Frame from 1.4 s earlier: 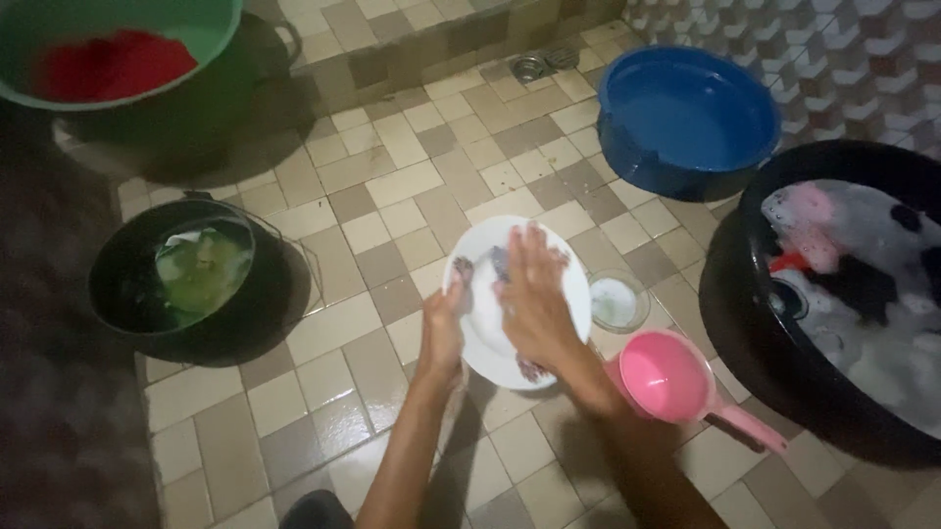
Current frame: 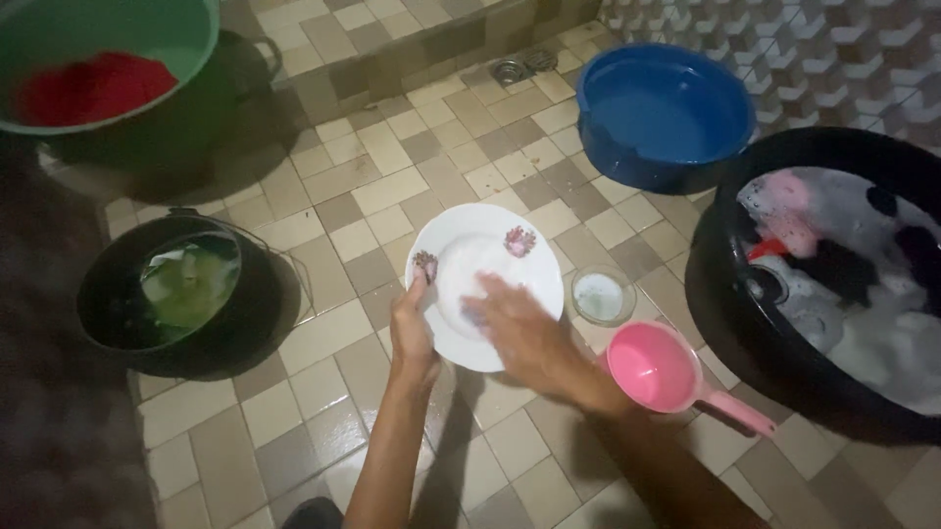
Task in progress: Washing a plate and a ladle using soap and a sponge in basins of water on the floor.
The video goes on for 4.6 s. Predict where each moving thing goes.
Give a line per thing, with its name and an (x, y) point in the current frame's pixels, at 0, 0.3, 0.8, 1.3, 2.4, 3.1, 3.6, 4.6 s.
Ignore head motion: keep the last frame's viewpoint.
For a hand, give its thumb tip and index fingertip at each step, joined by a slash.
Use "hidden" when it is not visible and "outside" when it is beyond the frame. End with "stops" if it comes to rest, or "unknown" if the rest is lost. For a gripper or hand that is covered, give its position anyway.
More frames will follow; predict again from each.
white plate with flower pattern: (484, 287) (506, 298) (534, 268) (689, 296) (812, 278) (806, 275) (808, 273) (791, 254)
small gray-blue scrub sponge: (475, 310) (485, 305) (605, 262) (816, 306) (880, 345) (887, 339) (882, 335) (843, 307)
left hand: (417, 274)/(447, 268) (441, 275)/(470, 273) (463, 249)/(488, 241) (624, 248)/(645, 252) (762, 263)/(757, 263) (763, 267)/(742, 262) (764, 271)/(741, 265) (760, 263)/(730, 256)
right hand: (489, 334)/(466, 297) (484, 319)/(470, 286) (607, 282)/(602, 246) (770, 315)/(765, 309) (868, 313)/(856, 313) (870, 309)/(862, 308) (869, 305)/(862, 306) (831, 279)/(825, 274)

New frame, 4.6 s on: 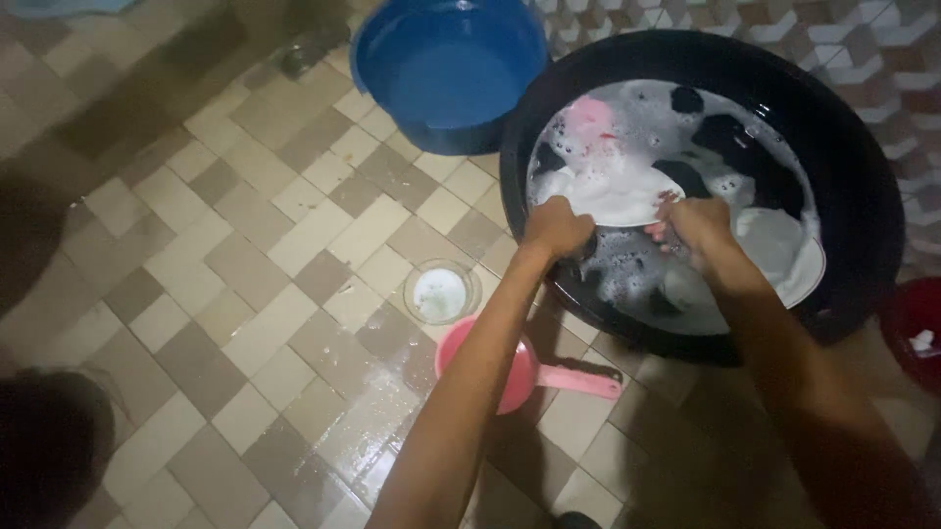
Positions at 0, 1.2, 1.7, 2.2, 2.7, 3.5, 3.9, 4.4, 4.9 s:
white plate with flower pattern: (615, 195) (603, 193) (596, 193) hidden hidden hidden hidden hidden hidden
small gray-blue scrub sponge: (675, 235) hidden hidden (533, 149) (504, 105) (497, 116) (503, 111) (501, 119) (509, 114)
clear glass dish: hidden hidden hidden hidden hidden hidden hidden (463, 121) (436, 102)
left hand: (586, 217)/(563, 214) (586, 215)/(573, 217) (572, 196)/(576, 212) (467, 163)/(471, 163) (431, 127)/(432, 123) (411, 90)/(417, 101) (433, 96)/(441, 100) (444, 93)/(445, 101) (409, 101)/(412, 114)
right hand: (657, 211)/(652, 205) (637, 208)/(632, 213) (624, 211)/(622, 214) (515, 161)/(528, 138) (483, 107)/(498, 89) (485, 115)/(501, 98) stops

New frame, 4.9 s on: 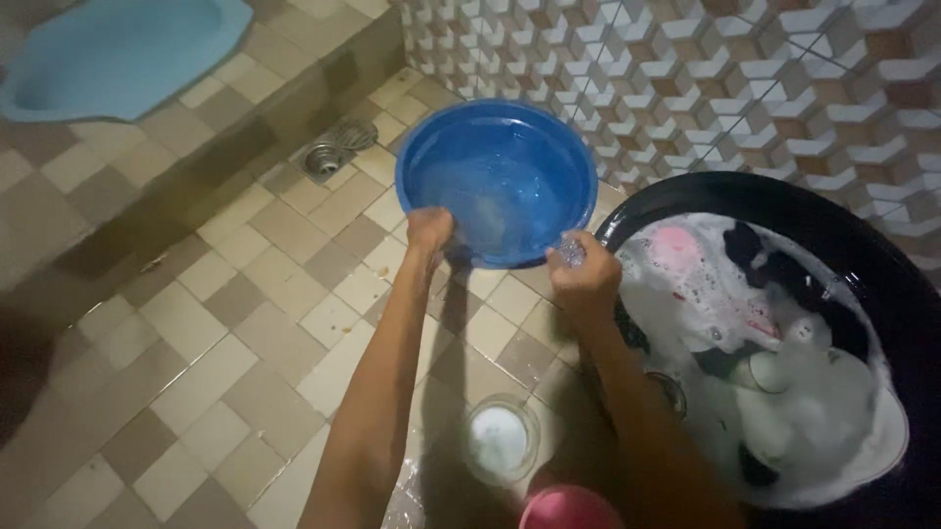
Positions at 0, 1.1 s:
small gray-blue scrub sponge: (570, 251) (476, 394)
clear glass dish: (470, 212) (380, 409)
left hand: (443, 211)/(445, 222) (348, 435)/(352, 417)
right hand: (549, 250)/(567, 235) (476, 413)/(477, 395)

